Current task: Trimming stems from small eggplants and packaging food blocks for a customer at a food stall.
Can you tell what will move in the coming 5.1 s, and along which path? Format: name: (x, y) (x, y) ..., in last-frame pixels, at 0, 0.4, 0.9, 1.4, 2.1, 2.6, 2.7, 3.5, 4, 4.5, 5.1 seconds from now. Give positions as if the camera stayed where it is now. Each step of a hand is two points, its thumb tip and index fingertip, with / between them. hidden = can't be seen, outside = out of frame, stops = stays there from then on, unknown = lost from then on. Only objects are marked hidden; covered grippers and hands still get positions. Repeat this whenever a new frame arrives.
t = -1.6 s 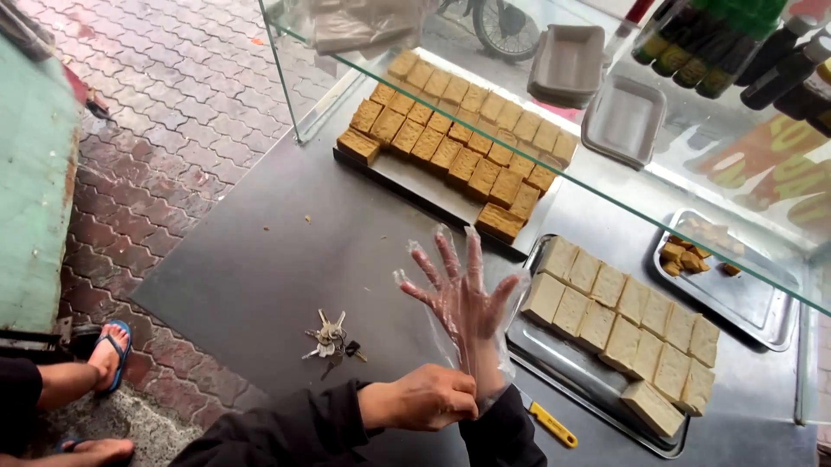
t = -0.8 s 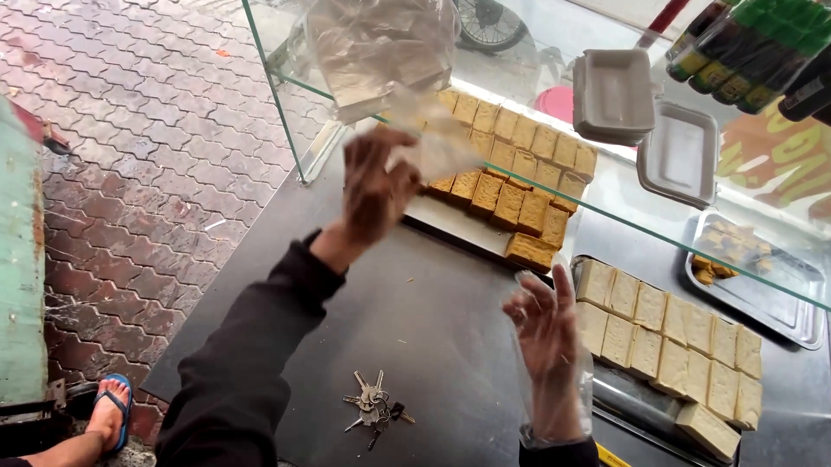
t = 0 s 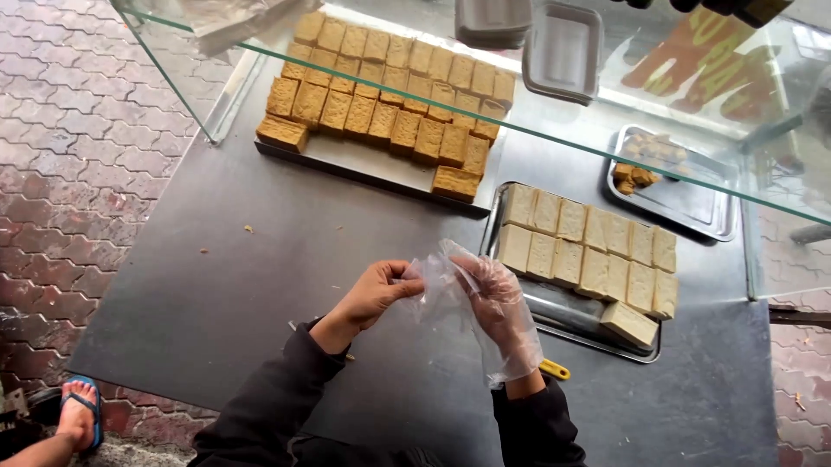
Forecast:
clear plastic bag: (435, 283) (535, 345) (537, 373) (526, 348) (550, 342) (563, 363) (561, 359) (593, 357) (592, 345) (601, 340) (544, 341)
white tofu block: (630, 324) (630, 324) (630, 324) (630, 324) (630, 324) (623, 320) (620, 324) (584, 339) (589, 330) (582, 330) hidden
white tofu block: (663, 294) (663, 294) (663, 294) (663, 294) (663, 294) (663, 294) (663, 294) (664, 293) (654, 318) (620, 320) hidden
white tofu block: (640, 287) (640, 287) (640, 287) (640, 287) (640, 287) (640, 287) (640, 287) (640, 287) (640, 287) (642, 284) (594, 322)
left hand: (426, 284)/(419, 284) (493, 351)/(519, 333) (533, 362)/(532, 362) (475, 316)/(474, 338) (527, 317)/(535, 275) (551, 322)/(578, 311) (553, 319)/(578, 309) (571, 305)/(610, 307) (577, 295)/(618, 307) (563, 283)/(616, 289) (531, 299)/(565, 303)
right hand: (452, 276)/(448, 263) (564, 321)/(558, 312) (558, 395)/(561, 379) (576, 343)/(575, 344) (562, 435)/(568, 429) (618, 336)/(655, 306) (617, 338)/(651, 306) (667, 289)/(682, 281) (665, 326)/(674, 296) (646, 286)/(663, 275) (607, 336)/(614, 302)

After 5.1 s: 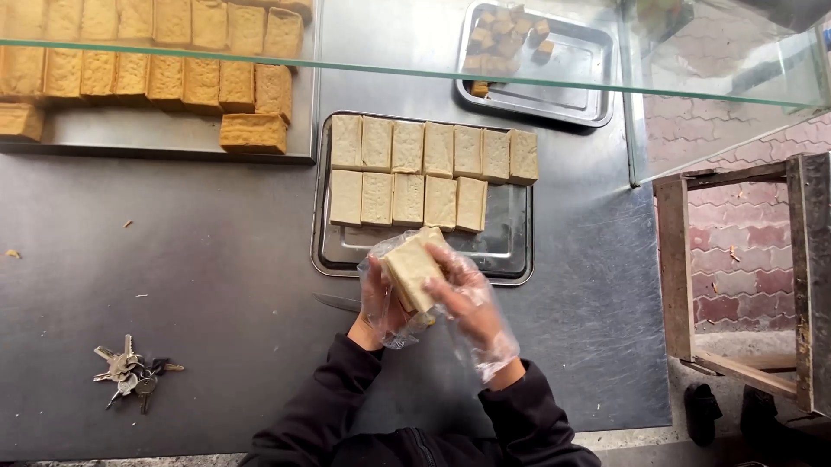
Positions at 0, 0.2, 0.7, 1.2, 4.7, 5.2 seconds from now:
clear plastic bag: (393, 296) (387, 300) (369, 298) (366, 303) (241, 443) (232, 459)
white tofu block: (414, 272) (395, 283) (367, 284) (364, 291) hidden hidden
white tofu block: (471, 204) (471, 204) (468, 202) (392, 273) hidden hidden
white tofu block: (440, 202) (440, 202) (440, 202) (440, 202) hidden (315, 396)
left hand: (369, 254)/(415, 246) (360, 256)/(413, 251) (324, 249)/(398, 237) (323, 261)/(378, 249) unknown
right hand: (419, 290)/(430, 246) (410, 283)/(417, 252) (470, 213)/(495, 187) (405, 286)/(403, 257) (184, 429)/(186, 420) (162, 431)/(190, 428)

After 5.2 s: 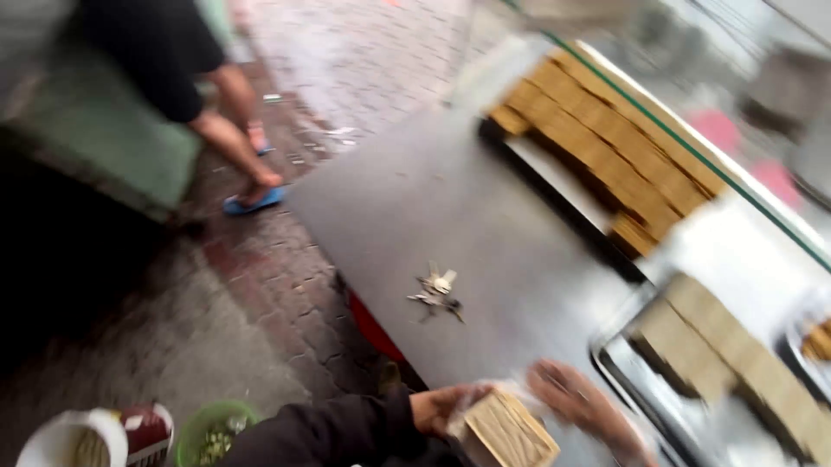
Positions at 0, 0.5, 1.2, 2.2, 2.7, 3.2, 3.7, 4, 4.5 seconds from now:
clear plastic bag: (500, 422) (494, 368) (527, 352) (519, 356) (248, 290) (93, 226) outside outside outside
white tofu block: (510, 432) (506, 363) (525, 352) (514, 350) (250, 287) (83, 217) outside outside outside
left hand: (492, 391)/(529, 409) (481, 345)/(493, 361) (492, 333)/(489, 339) (547, 399)/(542, 383) (237, 313)/(244, 300) (90, 214)/(99, 194) outside outside outside

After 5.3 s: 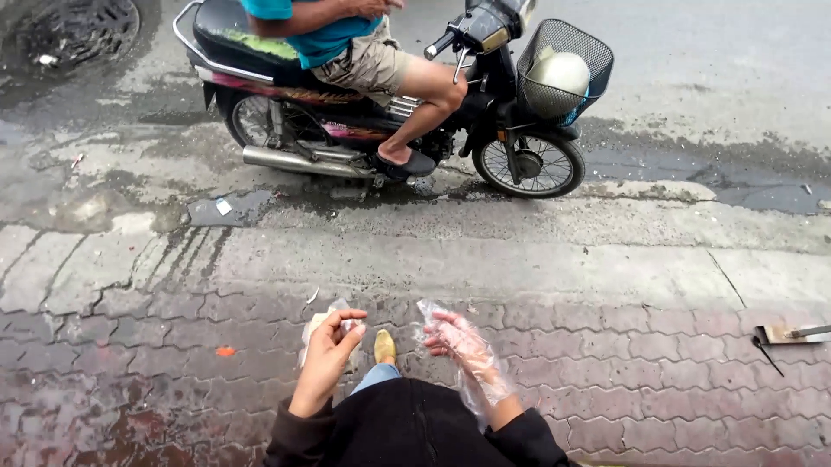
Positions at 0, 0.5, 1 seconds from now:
clear plastic bag: (330, 331) (413, 170) (418, 124)
white tofu block: (325, 327) (415, 172) (420, 121)
left hand: (358, 322)/(363, 313) (403, 168)/(407, 162) (423, 126)/(420, 131)
right hand: (435, 323)/(433, 312) (504, 207)/(482, 203) (492, 109)/(458, 114)

